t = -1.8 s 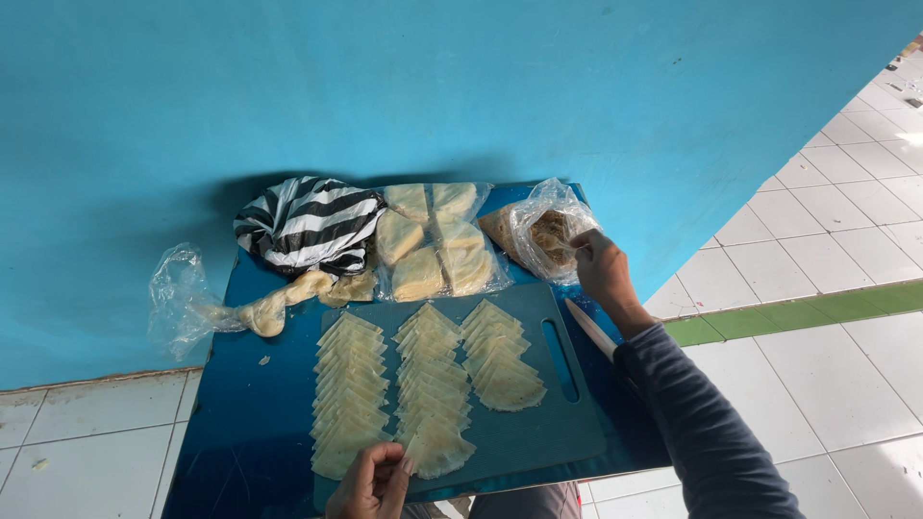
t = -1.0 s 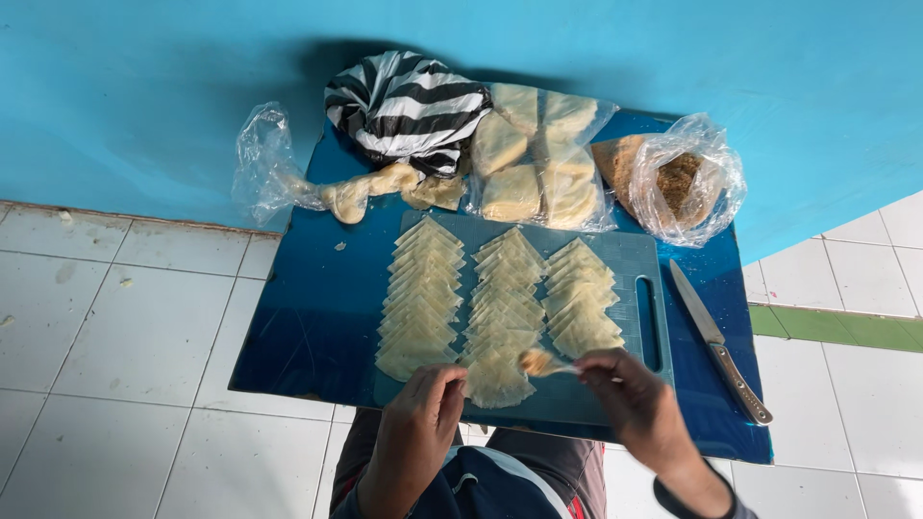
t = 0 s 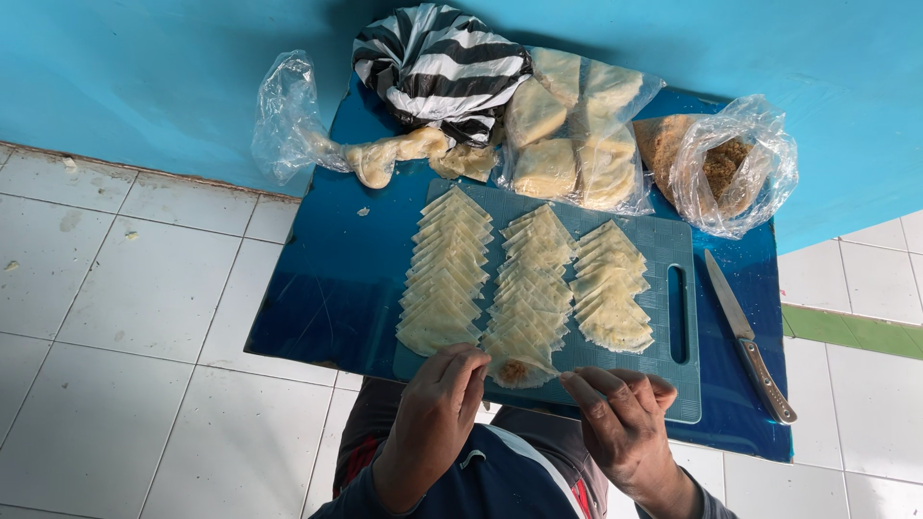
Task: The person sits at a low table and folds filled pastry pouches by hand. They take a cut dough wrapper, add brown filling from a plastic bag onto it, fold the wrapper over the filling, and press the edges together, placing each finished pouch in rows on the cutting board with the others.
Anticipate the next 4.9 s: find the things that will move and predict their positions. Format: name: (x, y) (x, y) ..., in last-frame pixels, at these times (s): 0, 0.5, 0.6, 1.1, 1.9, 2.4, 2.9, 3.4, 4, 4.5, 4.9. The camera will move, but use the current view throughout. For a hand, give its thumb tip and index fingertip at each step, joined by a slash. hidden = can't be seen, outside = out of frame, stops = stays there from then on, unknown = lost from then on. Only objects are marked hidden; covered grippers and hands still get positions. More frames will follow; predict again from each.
small clear plastic spoon: (541, 369) (543, 368) (546, 370) (734, 248) (742, 245) stops
left hand: (484, 376)/(482, 357) (476, 378)/(475, 353) (474, 380)/(472, 354) (483, 377)/(476, 355) (488, 373)/(487, 356) (494, 373)/(488, 349) (496, 382)/(498, 360) (500, 388)/(509, 360) (500, 401)/(511, 377) (505, 395)/(510, 374) (507, 392)/(512, 371)
right hand: (577, 395)/(564, 376) (576, 400)/(571, 379) (579, 399)/(575, 381) (767, 285)/(764, 281) (558, 387)/(564, 364) (540, 385)/(549, 369) (548, 395)/(553, 382) (538, 400)/(549, 379) (524, 407)/(523, 381) (518, 412)/(520, 382) (525, 391)/(523, 374)

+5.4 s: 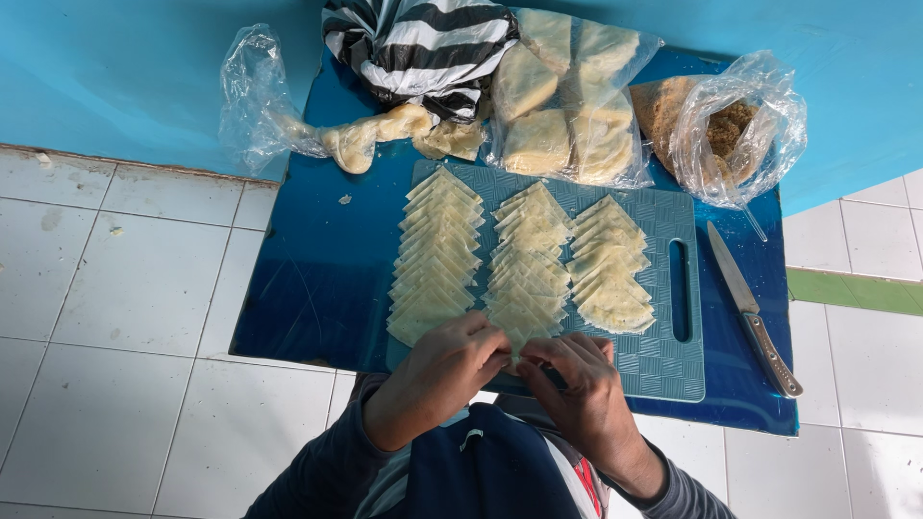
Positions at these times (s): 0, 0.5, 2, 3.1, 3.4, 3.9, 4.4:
thin dough wrapper: (516, 358) (509, 354) (507, 347) (510, 331) (511, 329) (515, 327) (523, 331)
left hand: (508, 364)/(504, 351) (500, 372)/(503, 354) (502, 354)/(500, 341) (501, 328)/(499, 308) (509, 348)/(503, 318) stops
right hand: (522, 373)/(522, 358) (517, 377)/(514, 358) (521, 359)/(520, 343) (537, 358)/(520, 311) (539, 345)/(521, 308) (520, 351)/(523, 307) (514, 343)/(525, 314)

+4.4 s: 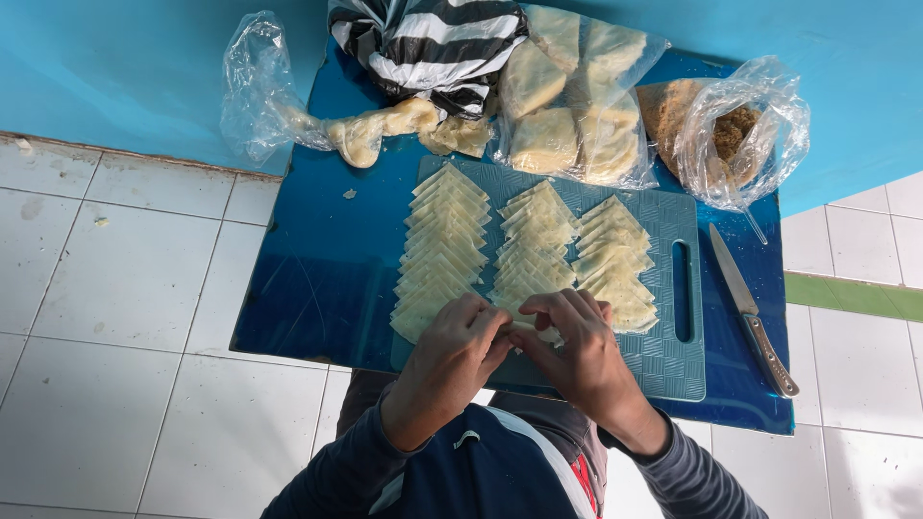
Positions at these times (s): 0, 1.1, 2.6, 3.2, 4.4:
thin dough wrapper: (529, 330) (549, 310) hidden hidden hidden
thin dough wrapper: hidden hidden (526, 336) (512, 322) (594, 312)
left hand: (510, 343)/(507, 318) (512, 342)/(499, 327) (488, 346)/(479, 326) (498, 330)/(494, 309) (516, 368)/(525, 329)
right hand: (520, 343)/(531, 314) (556, 327)/(554, 310) (555, 412)/(551, 378) (523, 330)/(526, 319) (607, 318)/(608, 306)

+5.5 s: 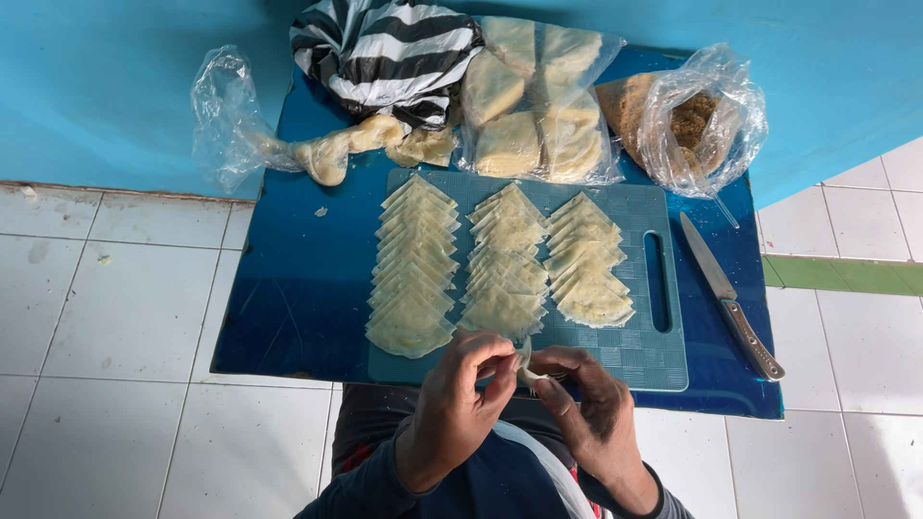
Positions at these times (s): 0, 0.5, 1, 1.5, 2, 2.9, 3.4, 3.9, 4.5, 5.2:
small clear plastic spoon: (720, 205) (720, 205) (720, 205) (720, 205) (720, 205) (720, 205) (720, 205) (720, 205) (730, 162) (719, 133)
thin dough wrapper: (529, 366) (534, 371) (538, 373) (578, 362) (509, 354) (512, 366) (517, 360) stops
peeled piece of dough wrapper: hidden hidden (499, 386) (435, 367) (446, 377) hidden hidden hidden hidden hidden
left hand: (517, 361)/(505, 338) (535, 401)/(525, 372) (491, 380)/(475, 343) (421, 363)/(406, 337) (437, 378)/(423, 351) (494, 362)/(492, 339) (493, 369)/(479, 352) (489, 371)/(477, 351) (488, 360)/(481, 345) (482, 349)/(476, 322)
right hand: (543, 386)/(541, 363) (540, 404)/(537, 376) (558, 384)/(548, 370) (580, 352)/(584, 336) (614, 331)/(598, 322) (530, 367)/(536, 352) (553, 377)/(556, 360) (689, 283)/(689, 267) (706, 151)/(721, 136) (749, 131)/(743, 113)

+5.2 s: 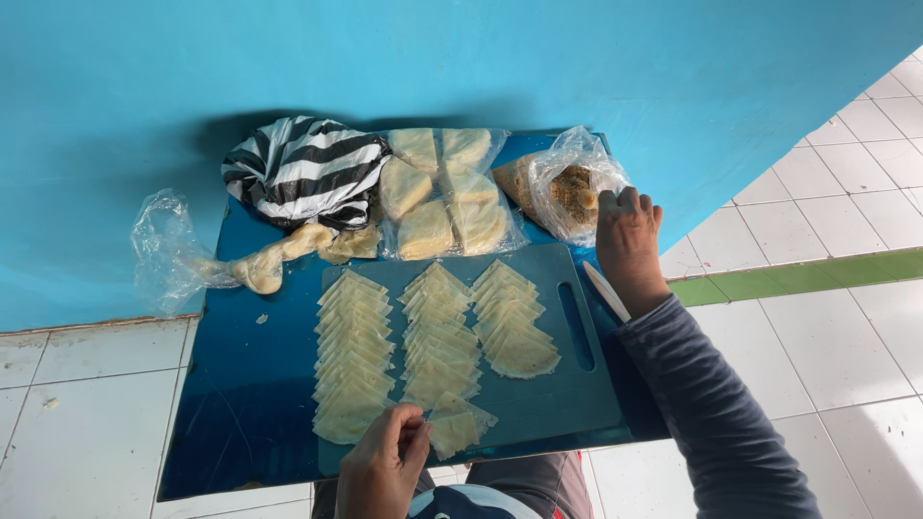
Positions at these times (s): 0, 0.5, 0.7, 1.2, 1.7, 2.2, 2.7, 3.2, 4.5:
small clear plastic spoon: (591, 198) (584, 206) (589, 214) (500, 399) (485, 432) (499, 412) (596, 204) hidden hidden
left hand: (429, 423)/(420, 398) (427, 425)/(418, 411) (426, 429)/(415, 415) (423, 431)/(412, 421) (427, 441)/(415, 421) (427, 439)/(418, 423) (427, 440)/(419, 423) (431, 441)/(424, 419) (451, 451)/(448, 427)
right hand: (607, 196)/(598, 183) (582, 197)/(580, 187) (589, 202)/(590, 193) (521, 402)/(512, 393) (513, 454)/(490, 426) (526, 419)/(510, 408) (607, 243)/(608, 224) (501, 441)/(495, 417) (471, 454)/(461, 435)

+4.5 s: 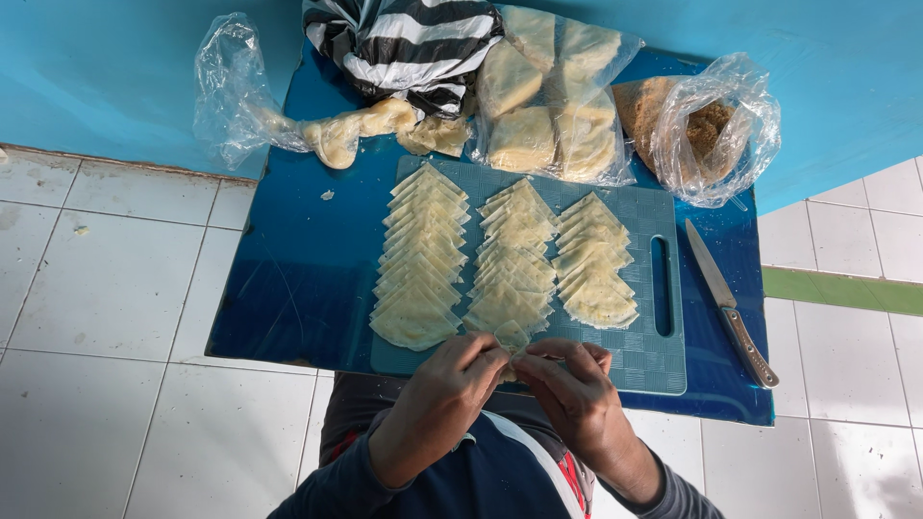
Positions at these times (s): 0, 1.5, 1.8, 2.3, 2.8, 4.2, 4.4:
thin dough wrapper: (511, 360) (514, 350) (511, 349) (515, 348) (513, 344) (505, 342) (505, 335)
left hand: (505, 375)/(507, 351) (510, 353)/(500, 341) (501, 362)/(504, 346) (506, 353)/(494, 345) (504, 354)/(505, 342) (490, 347)/(496, 334) (504, 340)/(495, 329)
right hand: (521, 383)/(517, 363) (522, 373)/(520, 357) (520, 367)/(517, 349) (520, 366)/(525, 346) (518, 364)/(522, 348) (517, 359)/(515, 341) (520, 355)/(514, 331)

